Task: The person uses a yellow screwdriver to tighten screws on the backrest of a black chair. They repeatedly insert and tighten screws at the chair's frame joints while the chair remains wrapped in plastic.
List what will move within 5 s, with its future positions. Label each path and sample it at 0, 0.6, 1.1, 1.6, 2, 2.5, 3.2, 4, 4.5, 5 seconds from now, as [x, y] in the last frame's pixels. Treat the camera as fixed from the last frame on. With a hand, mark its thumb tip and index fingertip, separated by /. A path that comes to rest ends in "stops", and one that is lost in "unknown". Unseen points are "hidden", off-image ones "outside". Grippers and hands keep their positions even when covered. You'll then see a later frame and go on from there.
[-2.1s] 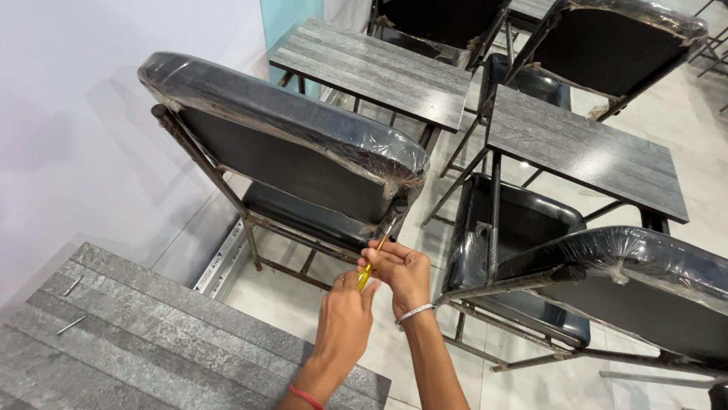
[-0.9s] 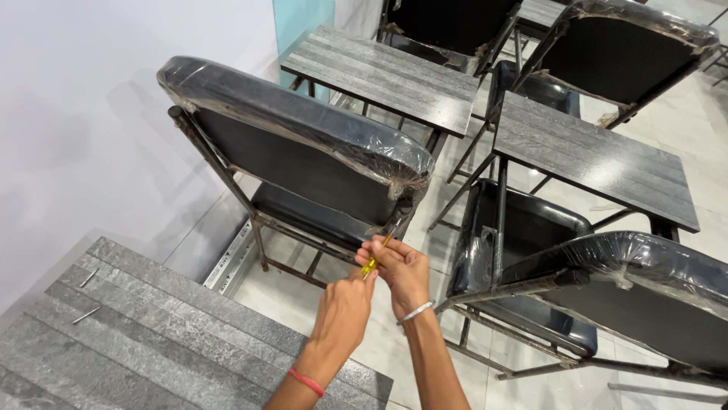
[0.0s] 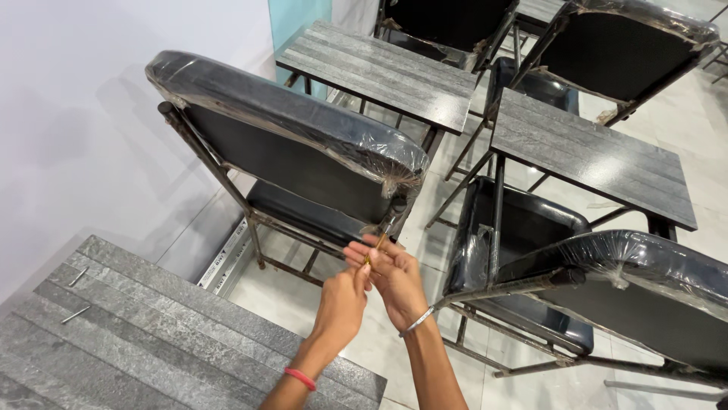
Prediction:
yellow screwdriver: [371, 256] [369, 265] [371, 259] [371, 264] [368, 267] [366, 271] [367, 262] stops
left hand: [365, 264]/[365, 284] [369, 276]/[360, 281] [362, 266]/[363, 278] [365, 275]/[373, 296] [371, 283]/[353, 288] [356, 273]/[361, 296] [362, 269]/[364, 300] [349, 269]/[362, 292] [362, 274]/[355, 284] [366, 276]/[358, 290]
right hand: [372, 250]/[365, 238] [362, 251]/[368, 248] [371, 250]/[366, 249] [376, 257]/[362, 253] stops

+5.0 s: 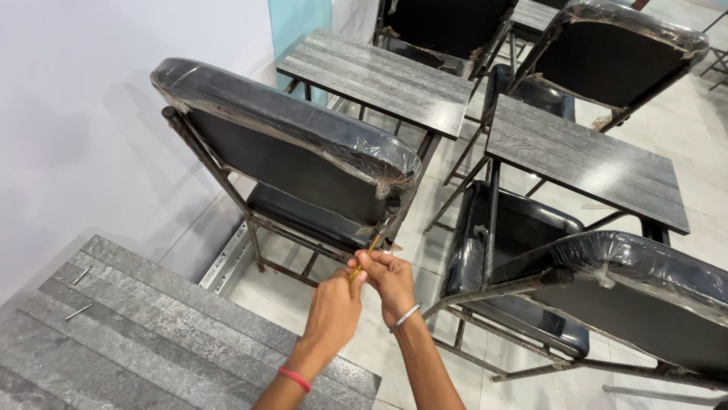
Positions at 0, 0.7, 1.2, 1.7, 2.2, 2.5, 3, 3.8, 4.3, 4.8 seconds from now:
left hand: [360, 275]/[352, 290] [351, 265]/[351, 285] [356, 271]/[360, 295] [358, 279]/[351, 286] [356, 273]/[365, 299] [360, 276]/[351, 287] [352, 269]/[349, 292] [362, 277]/[369, 301] [355, 256]/[359, 284] [357, 275]/[340, 266]

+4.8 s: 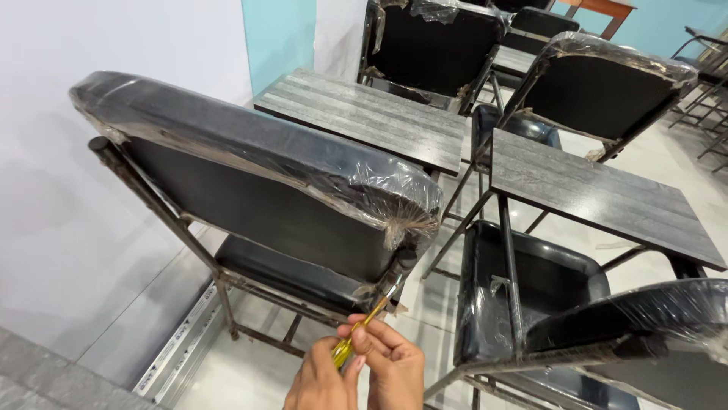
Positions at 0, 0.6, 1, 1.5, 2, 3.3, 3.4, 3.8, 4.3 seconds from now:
yellow screwdriver: [355, 335] [367, 335] [359, 339] [367, 333] [362, 335] [371, 335] [370, 336] [369, 329] [367, 336]
left hand: [360, 356]/[336, 342] [348, 352]/[362, 382] [355, 370]/[340, 352] [347, 361]/[359, 392] [363, 365]/[343, 353] [355, 346]/[371, 381] [351, 344]/[364, 384] [372, 358]/[351, 353] [350, 339]/[361, 381]
right hand: [359, 331]/[354, 320] [371, 336]/[359, 323] [359, 328]/[360, 325] [384, 335]/[356, 325] [372, 327]/[360, 325] [375, 342]/[361, 326] [378, 344]/[362, 327] [374, 337]/[365, 322] [377, 336]/[362, 323]

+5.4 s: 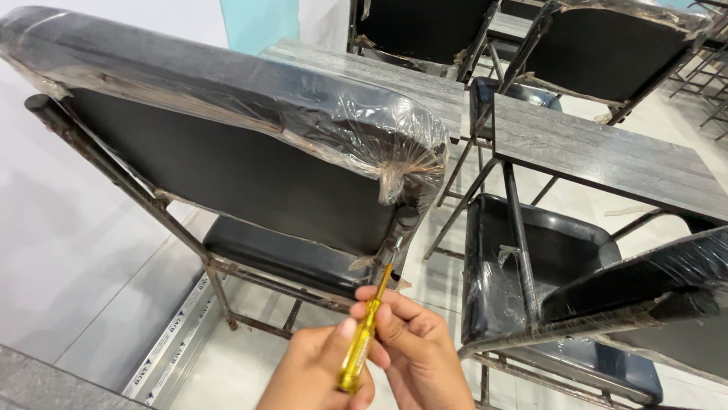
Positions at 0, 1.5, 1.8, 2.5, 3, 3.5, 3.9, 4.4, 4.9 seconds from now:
yellow screwdriver: [367, 322] [319, 323] [330, 321] [340, 327] [343, 328] [343, 330] [343, 331] [326, 317] [306, 260]
left hand: [351, 322]/[374, 366] [308, 346]/[330, 364] [319, 339]/[336, 358] [328, 345]/[341, 367] [331, 347]/[340, 365] [328, 348]/[340, 369] [329, 351]/[340, 366] [316, 337]/[330, 353] [311, 285]/[323, 284]
right hand: [382, 310]/[362, 294] [413, 264]/[386, 254] [412, 253]/[388, 239] [397, 251]/[400, 249] [405, 241]/[389, 259] [400, 251]/[402, 261] [398, 247]/[396, 271] [393, 254]/[397, 265] [408, 248]/[414, 250]

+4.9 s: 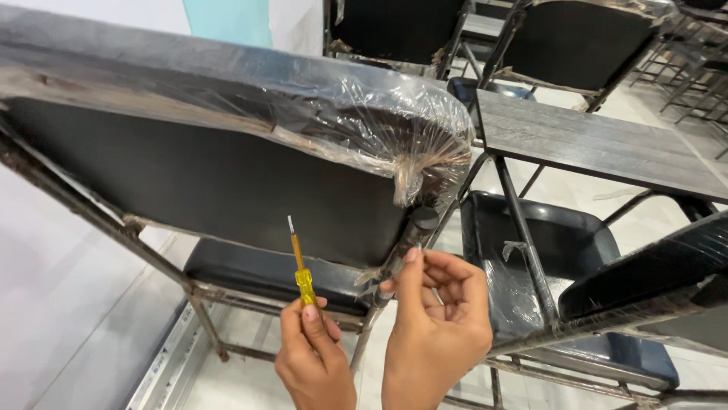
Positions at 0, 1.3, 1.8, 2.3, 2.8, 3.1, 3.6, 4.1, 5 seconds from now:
yellow screwdriver: [303, 277] [333, 267] [351, 269] [350, 265] stops
left hand: [311, 303]/[323, 301] [340, 296]/[346, 293] [354, 299]/[355, 293] [353, 295]/[356, 293] [354, 296]/[357, 296] [353, 296]/[356, 294] [352, 299]/[357, 295] [346, 294]/[352, 291] [350, 293]/[356, 292]
right hand: [417, 254]/[424, 255] [410, 260]/[425, 258] [413, 254]/[418, 262] [408, 258]/[428, 263] [416, 253]/[413, 261] [409, 256]/[411, 264] [406, 254]/[419, 253] [433, 260]/[408, 258] [410, 262]/[417, 272]

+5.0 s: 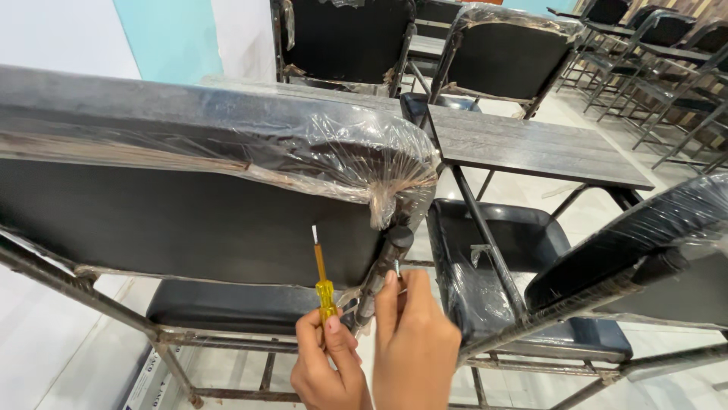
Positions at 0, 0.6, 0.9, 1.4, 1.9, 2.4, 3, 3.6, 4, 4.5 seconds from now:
right hand: [388, 275]/[396, 284] [380, 270]/[386, 293] [382, 262]/[382, 288] [385, 264]/[375, 270] [378, 270]/[393, 262] [375, 272]/[396, 265] [374, 270]/[426, 267] [393, 278]/[446, 275] [380, 269]/[416, 270] [375, 273]/[395, 266]

